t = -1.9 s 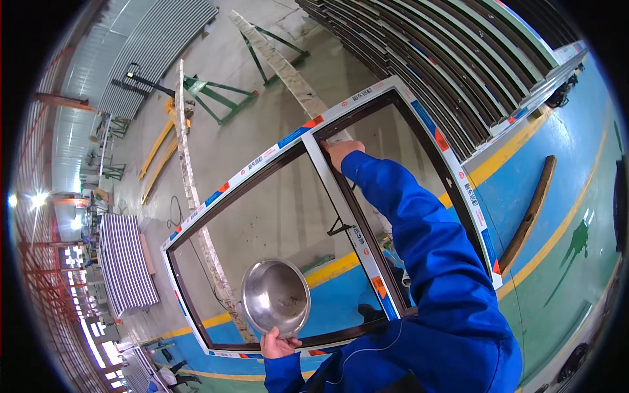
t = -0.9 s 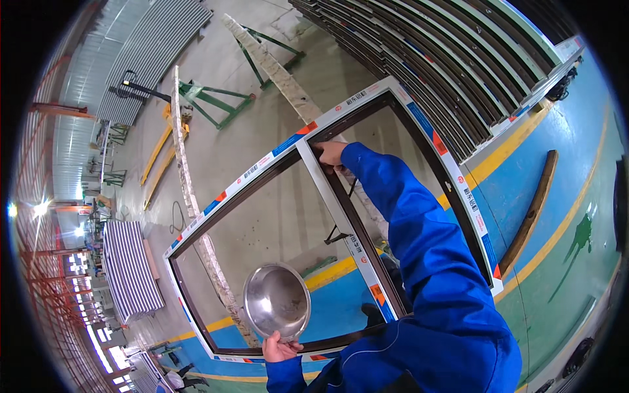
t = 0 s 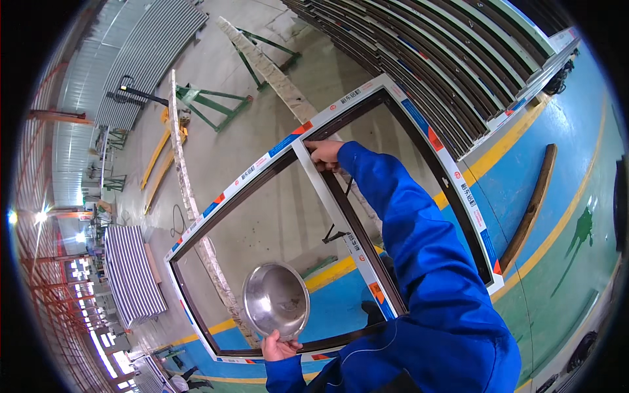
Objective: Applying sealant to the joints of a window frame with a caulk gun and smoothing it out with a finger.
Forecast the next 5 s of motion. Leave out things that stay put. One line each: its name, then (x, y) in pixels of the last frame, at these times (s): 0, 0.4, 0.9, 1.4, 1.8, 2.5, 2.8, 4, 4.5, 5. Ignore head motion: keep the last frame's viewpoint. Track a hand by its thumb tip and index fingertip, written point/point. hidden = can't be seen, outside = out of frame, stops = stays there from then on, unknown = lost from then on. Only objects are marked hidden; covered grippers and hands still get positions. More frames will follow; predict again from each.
stainless steel bowl: (275, 301) (275, 300) (284, 298) (303, 301) (324, 308) (314, 307) (312, 308) (309, 314) stops
left hand: (273, 332)/(281, 325) (273, 332)/(279, 325) (278, 326)/(283, 316) (298, 325)/(300, 314) (313, 327)/(318, 318) (303, 328)/(308, 319) (302, 328)/(308, 320) (301, 334)/(306, 325) stops
right hand: (317, 162)/(303, 146) (314, 155)/(302, 143) (324, 219)/(298, 204) (356, 308)/(329, 293) (443, 311)/(421, 284) (508, 284)/(494, 268) (506, 281)/(495, 268) (502, 283)/(494, 264) (499, 282)/(495, 264) (505, 272)/(501, 259)

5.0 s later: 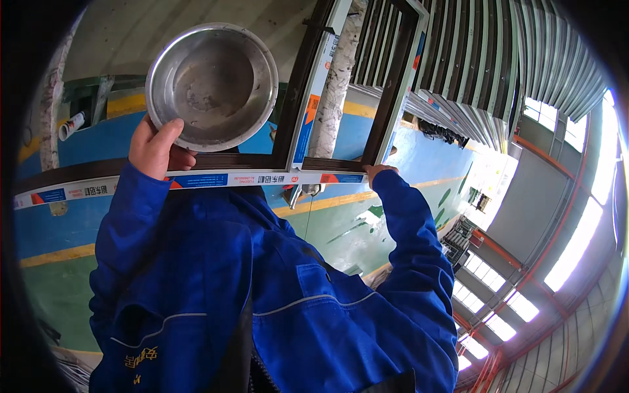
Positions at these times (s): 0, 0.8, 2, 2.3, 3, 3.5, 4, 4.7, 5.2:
stainless steel bowl: (211, 87) (230, 80) (231, 48) (232, 46) (226, 52) (223, 52) (225, 55) stops
left hand: (177, 117)/(179, 113) (188, 123)/(188, 100) (202, 80)/(195, 71) (205, 79)/(198, 68) (198, 86)/(190, 75) (198, 86)/(189, 76) (199, 86)/(193, 80) (196, 92)/(189, 85) (197, 89)/(192, 85)
right hand: (374, 178)/(368, 168) (307, 116)/(270, 81) (384, 20)/(407, 17) (388, 18)/(406, 17) (377, 17)/(407, 18) (381, 11)/(411, 18) (380, 15)/(407, 19) (383, 13)/(408, 18) (386, 10)/(414, 19)

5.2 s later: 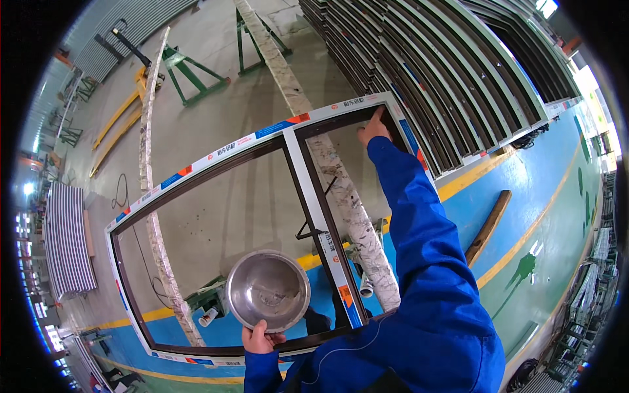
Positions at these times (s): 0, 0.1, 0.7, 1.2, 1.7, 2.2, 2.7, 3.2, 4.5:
stainless steel bowl: (267, 291) (267, 291) (266, 293) (260, 303) (239, 311) (240, 311) (241, 345) (249, 391) (274, 310)
left hand: (259, 321)/(260, 314) (259, 321)/(260, 314) (258, 323)/(259, 315) (253, 336)/(257, 328) (240, 347)/(247, 343) (242, 348)/(249, 338) (243, 376)/(251, 367) outside (321, 380)/(310, 378)
right hand: (362, 129)/(388, 107) (361, 128)/(387, 106) (366, 137)/(388, 114) (350, 166)/(364, 147) (333, 177)/(337, 155) (341, 191)/(352, 176) (349, 228)/(347, 208) outside/(265, 379) (287, 309)/(287, 308)

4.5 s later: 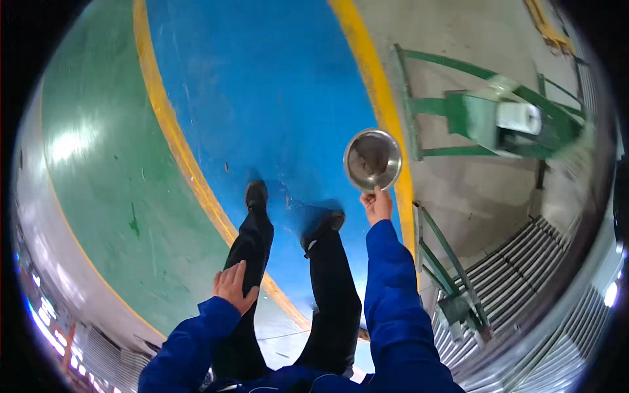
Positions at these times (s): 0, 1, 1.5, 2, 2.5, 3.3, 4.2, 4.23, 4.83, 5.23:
stainless steel bowl: (372, 160) (375, 135) (375, 135) (375, 135) hidden hidden hidden hidden hidden hidden
window frame with white printed tape: (521, 208) (521, 208) (521, 208) (521, 208) (521, 208) (521, 208) (511, 230) (508, 232) (483, 222) (506, 239)
left hand: (255, 290)/(242, 262) (245, 271)/(230, 238) unknown
right hand: (376, 187)/(374, 184) (398, 172)/(391, 176) unknown

